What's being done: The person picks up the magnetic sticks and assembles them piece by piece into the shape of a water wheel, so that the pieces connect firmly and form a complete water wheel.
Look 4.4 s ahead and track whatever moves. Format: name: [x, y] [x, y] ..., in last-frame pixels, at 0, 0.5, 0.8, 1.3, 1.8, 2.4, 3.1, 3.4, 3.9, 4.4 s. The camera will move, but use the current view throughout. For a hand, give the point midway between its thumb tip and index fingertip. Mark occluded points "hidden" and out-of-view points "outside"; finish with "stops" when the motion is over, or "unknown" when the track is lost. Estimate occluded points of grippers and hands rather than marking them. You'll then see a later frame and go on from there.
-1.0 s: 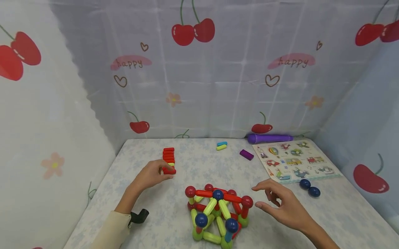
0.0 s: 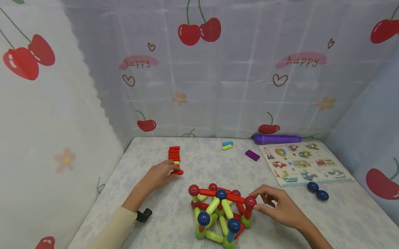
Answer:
red magnetic stick: [177, 172] [194, 198] [198, 205] stops
red magnetic stick: [176, 167] [176, 167] [176, 167] [176, 167] [176, 167] [174, 167] [181, 164] [210, 192] [219, 220] [219, 223]
left hand: [180, 175] [194, 198] [197, 207] [199, 208] [191, 189] [176, 168] [184, 168] [210, 193] [223, 222] [222, 224]

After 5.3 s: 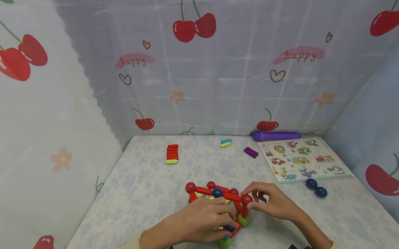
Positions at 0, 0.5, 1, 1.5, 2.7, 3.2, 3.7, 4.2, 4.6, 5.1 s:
lime green magnetic stick: [171, 162] [171, 162] [173, 164] [190, 163] [240, 217] [239, 216] [238, 214] stops
left hand: [235, 231] [180, 159] [175, 165] [192, 166] [241, 215] [243, 219] [241, 219] [241, 221] [239, 218] [195, 181]

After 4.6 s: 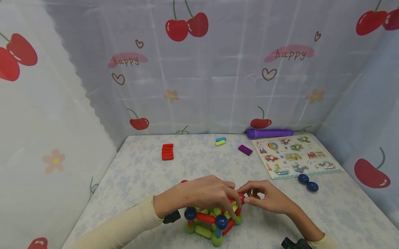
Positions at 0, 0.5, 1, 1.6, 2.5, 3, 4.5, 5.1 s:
magnetic stick and ball water wheel structure: [211, 212] [211, 210] [212, 210] [212, 203] [211, 178] stops
red magnetic stick: [188, 199] [188, 199] [187, 199] [189, 194] [193, 171] stops
red magnetic stick: [206, 218] [206, 218] [206, 218] [210, 209] [213, 180] stops
lime green magnetic stick: [231, 210] [231, 210] [231, 210] [233, 200] [230, 169] stops
left hand: [233, 214] [190, 179] [187, 198] [191, 196] [192, 177] [193, 177] [194, 177] [194, 173]
right hand: [242, 195] [241, 197] [240, 213] [238, 207] [234, 177] [234, 178] [233, 177] [233, 174]

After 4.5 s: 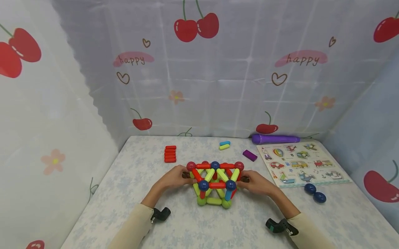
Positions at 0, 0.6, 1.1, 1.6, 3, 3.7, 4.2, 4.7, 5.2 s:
magnetic stick and ball water wheel structure: [215, 183] [215, 181] [216, 177] [216, 174] [217, 174] [218, 174] [218, 175] stops
red magnetic stick: [197, 176] [197, 176] [196, 178] [197, 180] [196, 186] [198, 190] [198, 192] stops
red magnetic stick: [217, 185] [218, 186] [218, 190] [217, 192] [218, 197] [219, 199] stops
lime green magnetic stick: [235, 175] [236, 174] [236, 177] [237, 179] [238, 185] [238, 191] [238, 193] [237, 196] [237, 196]
left hand: [197, 181] [197, 177] [197, 173] [197, 172] [198, 168] [198, 168] [198, 169] [198, 170] [194, 169]
right hand: [237, 183] [237, 180] [235, 175] [237, 173] [237, 170] [239, 171] [237, 172] [240, 175] [243, 175]

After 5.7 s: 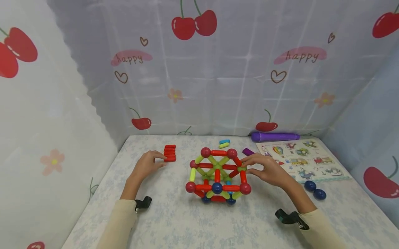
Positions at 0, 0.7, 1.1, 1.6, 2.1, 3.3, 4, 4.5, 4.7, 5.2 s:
red magnetic stick: [170, 160] [170, 164] [181, 156] [195, 178] stops
red magnetic stick: [170, 156] [170, 156] [170, 156] [170, 156] [170, 156] [170, 156] [169, 159] [176, 147] [185, 154] [207, 175]
left hand: [168, 162] [171, 164] [182, 160] [196, 180] [197, 181] [178, 159] [170, 162] [179, 151] [188, 156] [209, 175]

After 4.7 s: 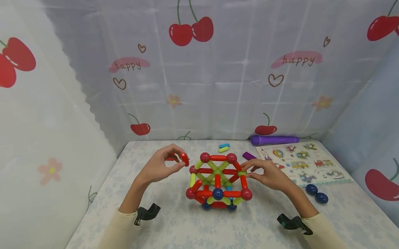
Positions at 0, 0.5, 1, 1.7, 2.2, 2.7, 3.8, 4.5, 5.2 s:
red magnetic stick: [185, 159] [207, 180] [209, 185] stops
dark blue magnetic ball: [311, 190] [311, 190] [311, 190] [311, 190] [311, 190] [311, 190] [311, 190] [310, 189] [244, 165]
left hand: [188, 161] [209, 180] [210, 185] [202, 176] [182, 163] [179, 170] [195, 170] stops
right hand: [245, 174] [245, 174] [245, 174] [246, 174] [246, 174] [247, 173] [295, 170] [308, 187] [247, 166]

